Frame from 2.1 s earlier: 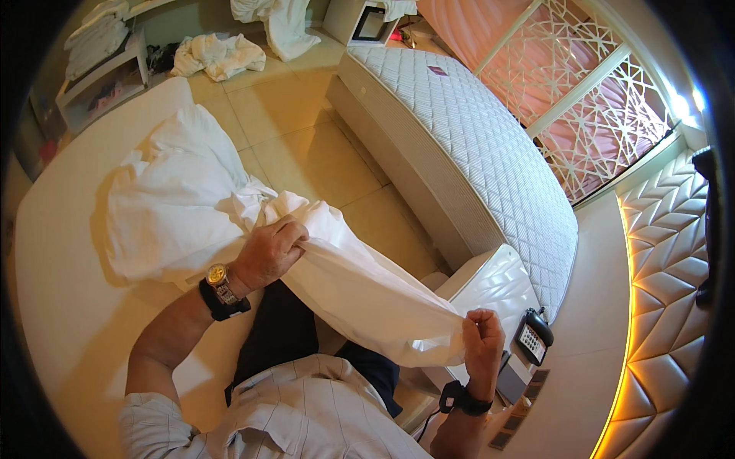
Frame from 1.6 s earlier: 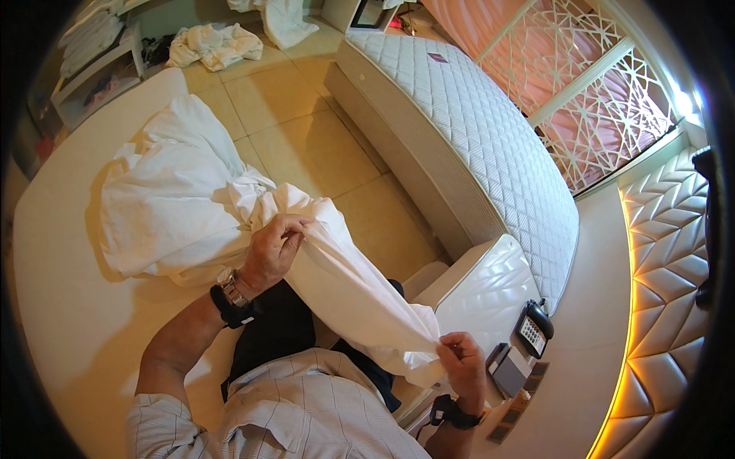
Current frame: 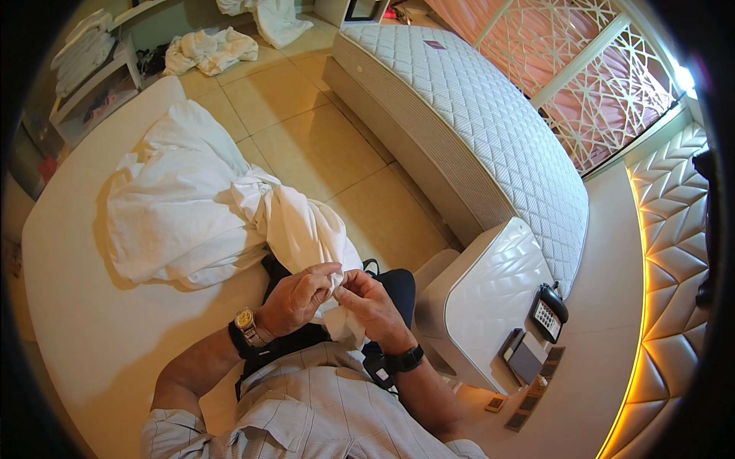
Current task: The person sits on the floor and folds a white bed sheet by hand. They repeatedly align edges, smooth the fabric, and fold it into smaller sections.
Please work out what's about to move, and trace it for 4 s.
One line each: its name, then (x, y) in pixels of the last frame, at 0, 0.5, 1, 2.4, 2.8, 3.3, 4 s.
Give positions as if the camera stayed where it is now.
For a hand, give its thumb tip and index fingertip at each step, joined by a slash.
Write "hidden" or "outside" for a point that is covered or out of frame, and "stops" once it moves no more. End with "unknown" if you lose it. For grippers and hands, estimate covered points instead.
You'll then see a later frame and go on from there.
left hand: (328, 288)/(327, 283) (330, 290)/(328, 285) (328, 292)/(328, 285) (324, 271)/(321, 261) (328, 301)/(321, 289) (324, 313)/(317, 311) (304, 322)/(301, 324)
right hand: (337, 288)/(336, 290) (336, 292)/(337, 293) (347, 297)/(347, 298) (343, 292)/(346, 294) (357, 281)/(357, 282) (359, 279)/(358, 283) (333, 300)/(328, 296)

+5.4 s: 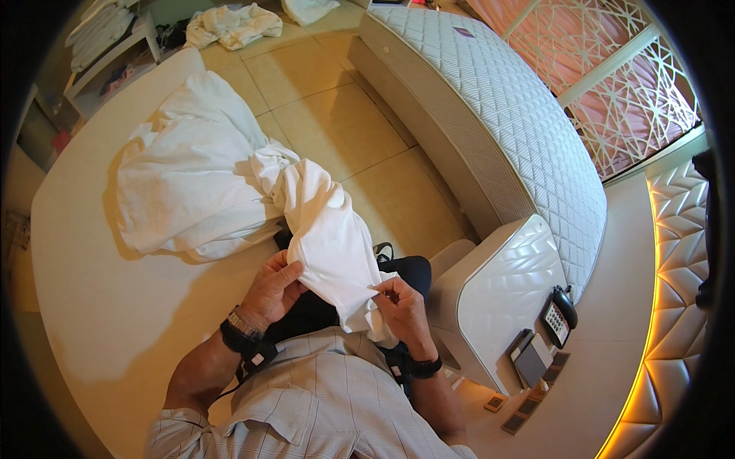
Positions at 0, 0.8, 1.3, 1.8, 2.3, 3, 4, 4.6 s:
left hand: (299, 262)/(306, 255) (338, 302)/(331, 296) (318, 266)/(326, 278) (298, 260)/(300, 272) (304, 268)/(299, 268) (365, 216)/(360, 217) (338, 262)/(343, 260) (344, 240)/(348, 238)
right hand: (375, 294)/(375, 290) (343, 284)/(345, 274) (356, 286)/(359, 276) (367, 290)/(372, 282) (355, 309)/(362, 300) (367, 307)/(375, 300) (390, 328)/(400, 317) (387, 328)/(396, 316)

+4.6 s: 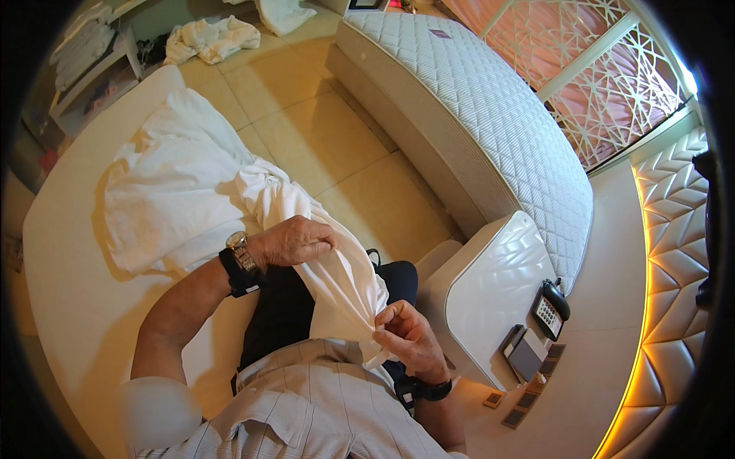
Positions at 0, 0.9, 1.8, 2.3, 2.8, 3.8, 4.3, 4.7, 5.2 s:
white bed sheet: (235, 197) (232, 199) (241, 205) (240, 179) (335, 141) (283, 205) (309, 163) (365, 119) (371, 98)
left hand: (327, 250)/(331, 248) (378, 259)/(378, 253) (317, 272)/(321, 270) (315, 173)/(314, 173) (362, 70)/(372, 47) (272, 181)/(278, 167) (328, 121)/(330, 107) (365, 81)/(368, 74) (325, 45)/(345, 38)
right hand: (375, 334)/(382, 322) (392, 279)/(389, 281) (358, 332)/(353, 333) (365, 274)/(359, 273) (407, 231)/(400, 229) (350, 309)/(344, 309) (367, 238)/(361, 237) (382, 183)/(378, 182) (425, 173)/(424, 169)

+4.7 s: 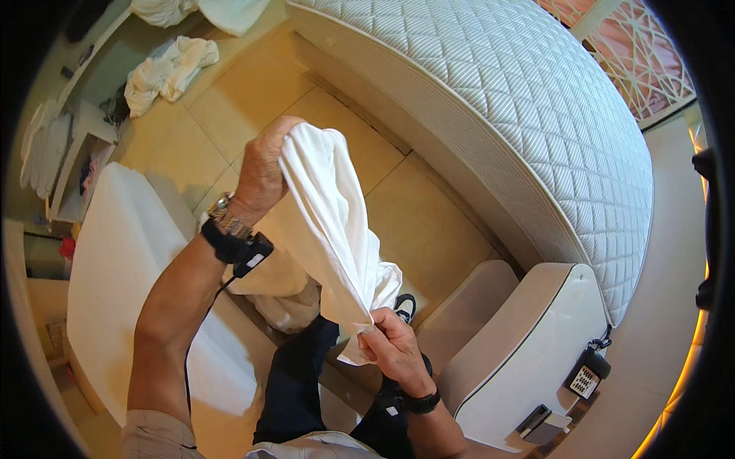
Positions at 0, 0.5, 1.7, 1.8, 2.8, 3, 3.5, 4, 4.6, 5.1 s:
white bed sheet: (316, 235) (271, 318) (273, 423) (272, 431) (269, 388) (268, 382) (264, 380) (269, 370) (270, 365) (273, 352)
left hand: (302, 146)/(305, 129) (150, 234)/(162, 203) (222, 418)/(223, 406) (241, 430)/(240, 421) (255, 378)/(253, 374) (260, 377)/(257, 372) (252, 404)/(246, 404) (268, 377)/(263, 373) (272, 365)/(267, 357) (282, 356)/(283, 347)
right hand: (365, 328)/(358, 329) (408, 373)/(405, 370) (398, 438)/(398, 436) (385, 448)/(387, 445) outside outside outside stops

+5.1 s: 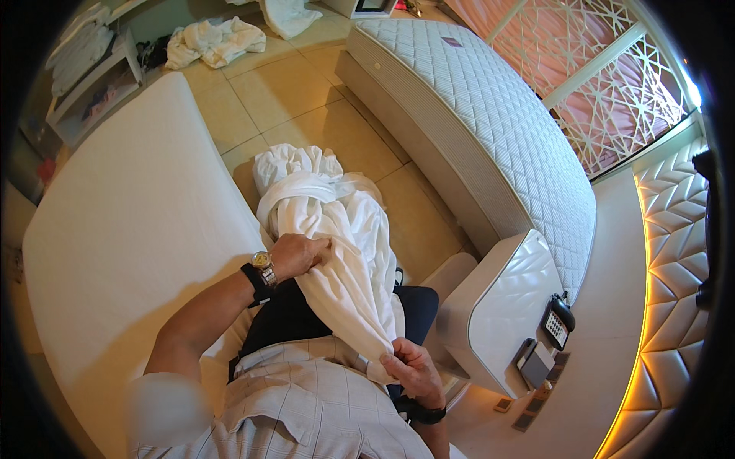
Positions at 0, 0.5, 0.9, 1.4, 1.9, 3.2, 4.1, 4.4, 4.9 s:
white bed sheet: (333, 229) (335, 228) (335, 228) (341, 229) (343, 231) (342, 226) (357, 250) (365, 245) (357, 255)
left hand: (320, 256)/(323, 247) (318, 245)/(319, 242) (314, 244)/(314, 241) (327, 260)/(330, 258) (331, 262)/(336, 258) (354, 266)/(356, 263) (360, 227)/(363, 225) (372, 173)/(374, 171) (380, 239)/(396, 233)
right hand: (382, 357)/(381, 360) (383, 357)/(382, 360) (382, 357)/(381, 360) (383, 356)/(382, 360) (381, 357)/(381, 360) (384, 353)/(384, 359) (406, 332)/(399, 335) (423, 292)/(419, 286) (404, 302)/(400, 295)

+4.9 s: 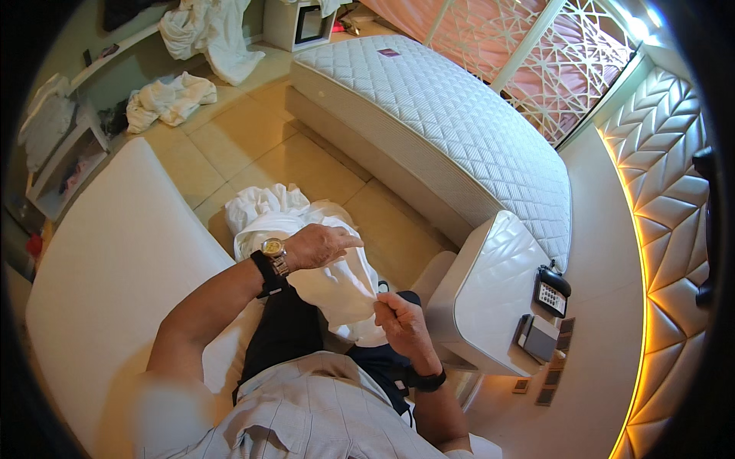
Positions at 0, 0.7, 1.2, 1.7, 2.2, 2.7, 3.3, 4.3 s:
white bed sheet: (324, 273) (316, 246) (316, 242) (322, 246) (331, 196) (339, 173) (341, 236) (330, 261)
left hand: (343, 254)/(357, 246) (315, 167)/(320, 163) (287, 157)/(294, 147) (279, 172)/(282, 166) (298, 57)/(303, 57) (296, 47)/(299, 42) (306, 161)/(304, 161) (338, 244)/(334, 239)
right hand: (376, 307)/(371, 301) (365, 279)/(364, 276) (382, 266)/(382, 266) (411, 252)/(408, 252) (461, 185)/(454, 191) (493, 137)/(489, 143) (433, 230)/(431, 234) (364, 265)/(371, 255)

